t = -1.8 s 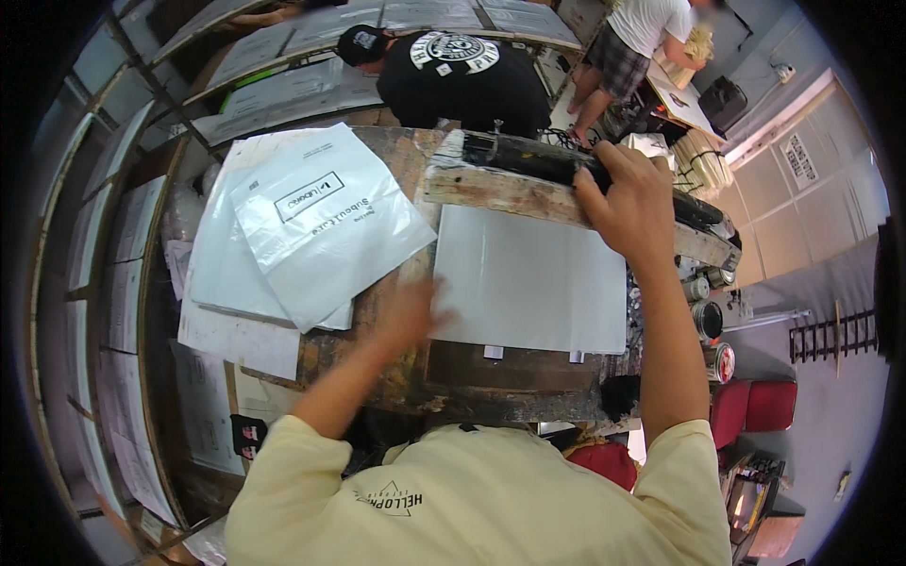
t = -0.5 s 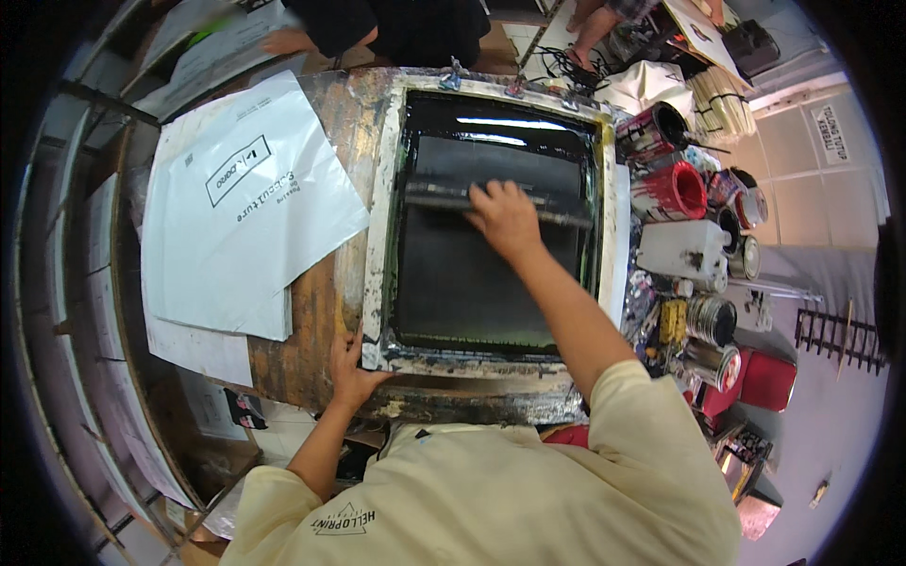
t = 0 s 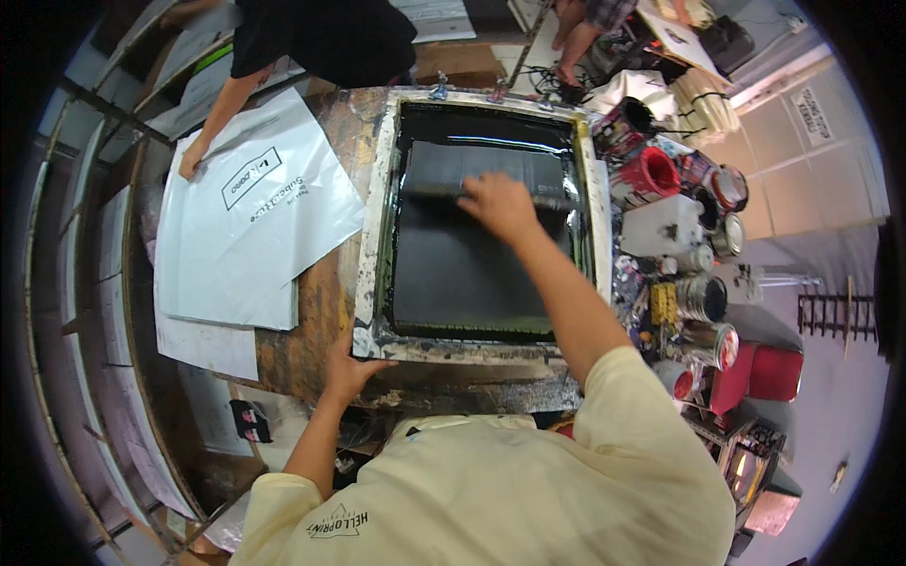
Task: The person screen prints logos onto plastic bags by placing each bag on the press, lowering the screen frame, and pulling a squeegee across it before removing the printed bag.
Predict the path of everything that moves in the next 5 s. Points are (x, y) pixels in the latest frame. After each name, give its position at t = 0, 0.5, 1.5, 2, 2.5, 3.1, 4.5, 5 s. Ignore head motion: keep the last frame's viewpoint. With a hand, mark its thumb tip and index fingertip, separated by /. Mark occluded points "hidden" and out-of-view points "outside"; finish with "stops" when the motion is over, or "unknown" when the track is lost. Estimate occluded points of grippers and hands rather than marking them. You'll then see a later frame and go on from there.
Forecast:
wooden screen printing frame: (481, 231) (509, 214) (489, 143) (473, 183) (480, 222) (481, 220) (493, 163) (487, 128)
black squeegee: (488, 198) (535, 239) (543, 94) (505, 152) (488, 331) (486, 150) (545, 117) (551, 78)
white plastic bag: (470, 303) (470, 303) (436, 251) (260, 252) (261, 222) stops
white plastic bag: hidden hidden (565, 312) (565, 312) hidden hidden (493, 249) (430, 250)
left hand: (389, 362)/(366, 326) (392, 308)/(343, 252) (294, 298)/(287, 279) (182, 243)/(164, 228) (406, 350)/(371, 301) (398, 369)/(366, 318) (444, 350)/(404, 310) (293, 301)/(287, 289)
right hand: (458, 204)/(470, 191) (481, 254)/(510, 225) (490, 94)/(539, 86) (495, 164)/(526, 110) (463, 344)/(471, 323) (460, 158)/(468, 145) (477, 112)/(528, 91) (491, 73)/(535, 54)

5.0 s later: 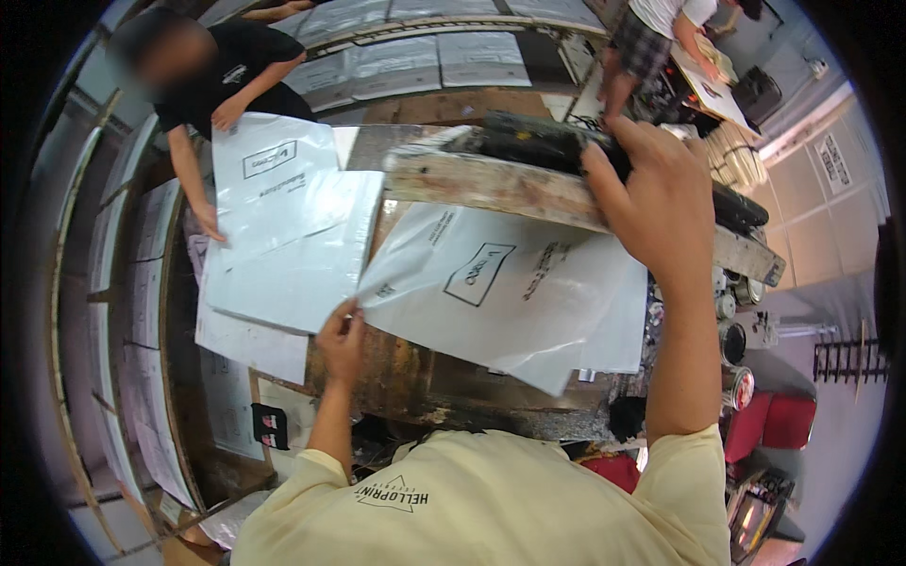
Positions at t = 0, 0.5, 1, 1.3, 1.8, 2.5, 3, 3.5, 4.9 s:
wooden screen printing frame: (580, 191) (550, 227) (535, 264) (535, 261) (533, 262) (558, 263) (584, 225) (576, 184) (534, 266)
black squeegee: (630, 158) (586, 213) (551, 346) (531, 363) (545, 195) (560, 342) (619, 202) (612, 155) (534, 317)
white plastic bag: (488, 283) (304, 292) (302, 271) (302, 271) (302, 271) (302, 271) (302, 271) (302, 271) hidden
white plastic bag: (612, 333) (612, 333) hidden hidden hidden hidden (545, 293) (543, 283) (323, 284)
left hand: (356, 314)/(351, 301) (216, 272)/(203, 255) (458, 369)/(431, 314) (451, 378)/(425, 329) (443, 385)/(420, 336) (450, 349)/(423, 301) (490, 386)/(456, 340) (423, 319)/(420, 301) (448, 383)/(421, 334)
right hand: (591, 150)/(618, 136) (576, 208)/(600, 188) (524, 352)/(534, 330) (509, 372)/(510, 347) (519, 199)/(526, 187) (523, 338)/(546, 321) (577, 194)/(604, 176) (583, 147)/(613, 142) (513, 330)/(512, 302)

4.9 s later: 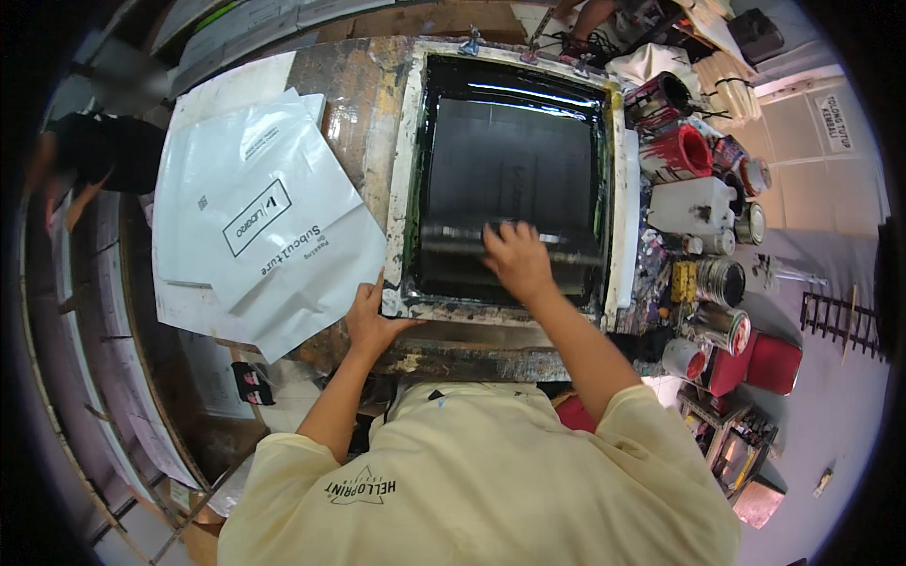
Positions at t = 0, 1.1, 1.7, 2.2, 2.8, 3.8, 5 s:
wooden screen printing frame: (510, 184) (537, 189) (560, 110) (551, 92) (555, 155) (545, 100) (509, 185)
black squeegee: (512, 243) (560, 239) (621, 67) (625, 51) (599, 122) (598, 70) (516, 140)
white plastic bag: hidden (497, 312) (519, 216) (517, 211) (507, 237) (315, 227) (151, 402)
left hand: (419, 323)/(384, 270) (414, 262)/(365, 201) (474, 304)/(434, 260) (454, 311)/(423, 274) (466, 308)/(421, 268) (183, 227)/(178, 204) (413, 326)/(383, 276)
right hand: (488, 258)/(486, 227) (521, 246)/(554, 224) (574, 55)/(617, 40) (590, 43)/(620, 20) (566, 123)/(607, 98) (590, 72)/(626, 57) (484, 153)/(489, 131)

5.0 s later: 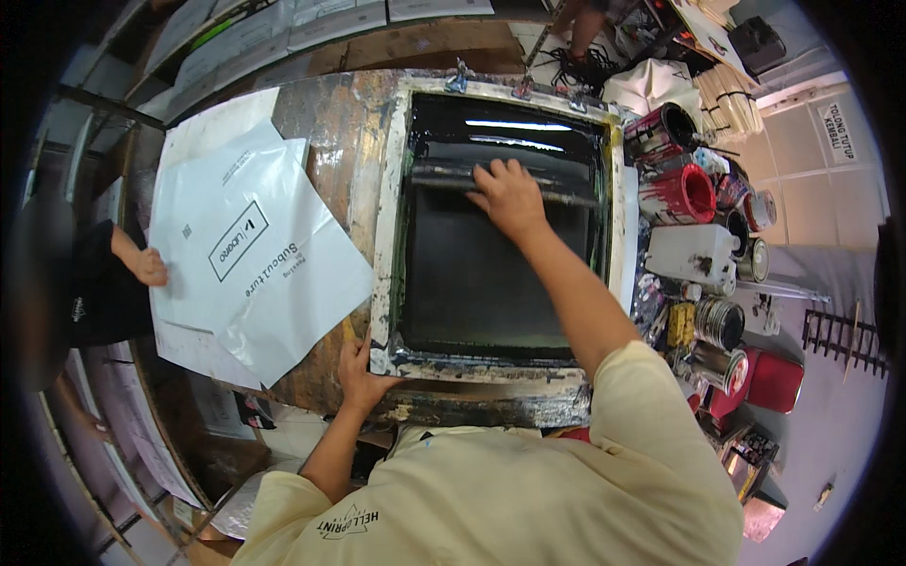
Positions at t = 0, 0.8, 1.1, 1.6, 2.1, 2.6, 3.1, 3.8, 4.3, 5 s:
wooden screen printing frame: (500, 231) (507, 257) (546, 303) (559, 181) (520, 247) (515, 258) (498, 239) (500, 238) (544, 275) (597, 180)
black squeegee: (505, 187) (519, 359) (576, 321) (644, 114) (588, 216) (553, 302) (494, 323) (513, 189) (564, 329) (670, 109)
white plastic bag: (501, 316) (501, 316) (501, 316) (526, 266) (343, 280) (255, 267) stops
white plastic bag: hidden hidden hidden (491, 436) (491, 436) (491, 436) (491, 436) (491, 436) (491, 436) (533, 276)
left hand: (405, 375)/(373, 328) (404, 361)/(366, 316) (437, 349)/(381, 299) (437, 328)/(414, 299) (215, 296)/(204, 269) (396, 346)/(336, 257) (409, 371)/(373, 327) (403, 380)/(370, 334) (384, 333)/(327, 271) (464, 334)/(441, 298)
right hand: (472, 202)/(477, 178) (485, 354)/(506, 334) (518, 318)/(559, 284) (563, 103)/(627, 70) (544, 220)/(604, 187) (507, 324)/(528, 283) (463, 337)/(467, 310) (468, 197)/(484, 182) (493, 334)/(531, 308) (570, 77)/(629, 54)

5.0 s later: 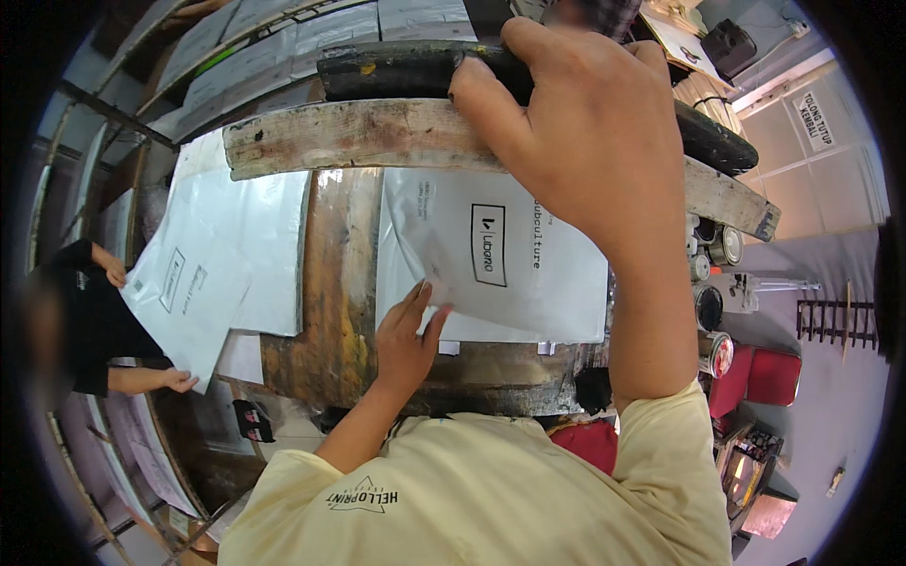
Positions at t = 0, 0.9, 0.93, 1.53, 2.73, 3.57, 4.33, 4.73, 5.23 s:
wooden screen printing frame: (503, 139) (513, 233) (507, 236) (478, 235) (489, 232) (472, 152) (492, 232) (482, 234) (476, 233)
black squeegee: (545, 85) (543, 226) (535, 244) (477, 277) (523, 263) (515, 99) (534, 224) (485, 340) (481, 174)
white plastic bag: (498, 252) (268, 268) (268, 268) (268, 268) (268, 268) (268, 268) (268, 268) (268, 268) hidden
white plastic bag: hidden (466, 339) (466, 339) (466, 339) (466, 339) (494, 251) (256, 269) stops
left hand: (447, 318)/(425, 286) (333, 276)/(308, 217) (349, 293)/(321, 231) (400, 368)/(369, 325) (392, 307)/(339, 256) (405, 303)/(398, 285) (249, 256)/(215, 218) (405, 359)/(372, 311) (396, 372)/(366, 325)
right hand: (470, 78)/(519, 58) (501, 236)/(537, 186) (493, 260)/(520, 215) (451, 291)/(453, 265) (461, 265)/(499, 245) (463, 93)/(519, 79) (476, 232)/(516, 171) (460, 355)/(465, 330) (454, 187)/(460, 171)

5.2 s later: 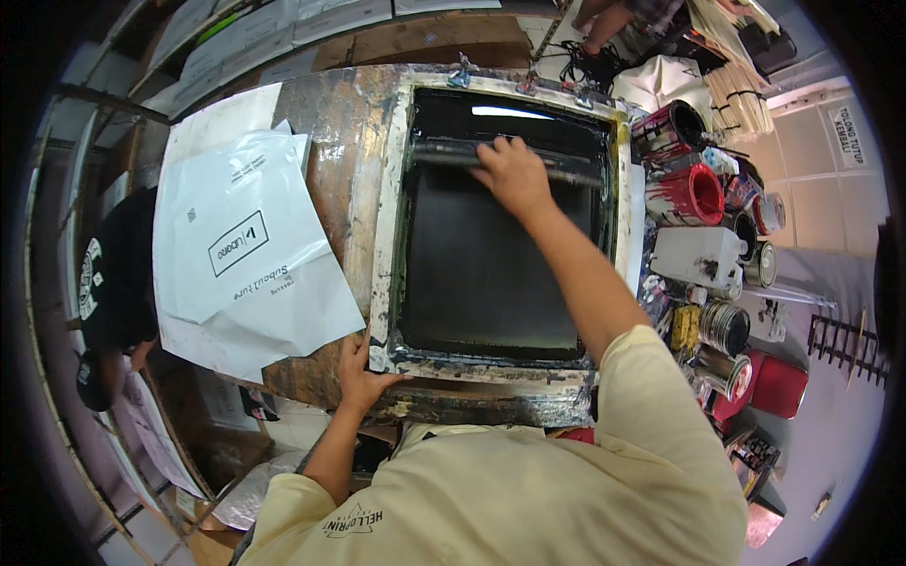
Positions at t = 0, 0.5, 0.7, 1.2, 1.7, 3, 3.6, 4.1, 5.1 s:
wooden screen printing frame: (500, 226) (502, 231) (508, 251) (523, 315) (558, 206) (509, 232) (502, 227) (502, 234) (574, 246)
black squeegee: (510, 161) (511, 231) (509, 346) (578, 318) (635, 122) (499, 349) (518, 132) (509, 285) (648, 173)
white plastic bag: (485, 353) (485, 353) (485, 353) (485, 353) (524, 276) (251, 233) stops
white plastic bag: hidden hidden hidden hidden (491, 346) hidden hidden hidden (515, 267)
left hand: (404, 375)/(373, 324) (400, 371)/(369, 328) (405, 367)/(371, 318) (452, 365)/(406, 312) (456, 322)/(434, 290) (418, 362)/(383, 310) (408, 379)/(375, 328) (400, 370)/(379, 331) (457, 359)/(419, 317)
right hand: (477, 174)/(486, 156) (472, 238)/(487, 222) (474, 342)/(494, 322) (508, 306)/(557, 267) (550, 118)/(632, 107) (468, 359)/(477, 339) (483, 138)/(495, 123) (472, 291)/(486, 272) (553, 160)/(620, 120)

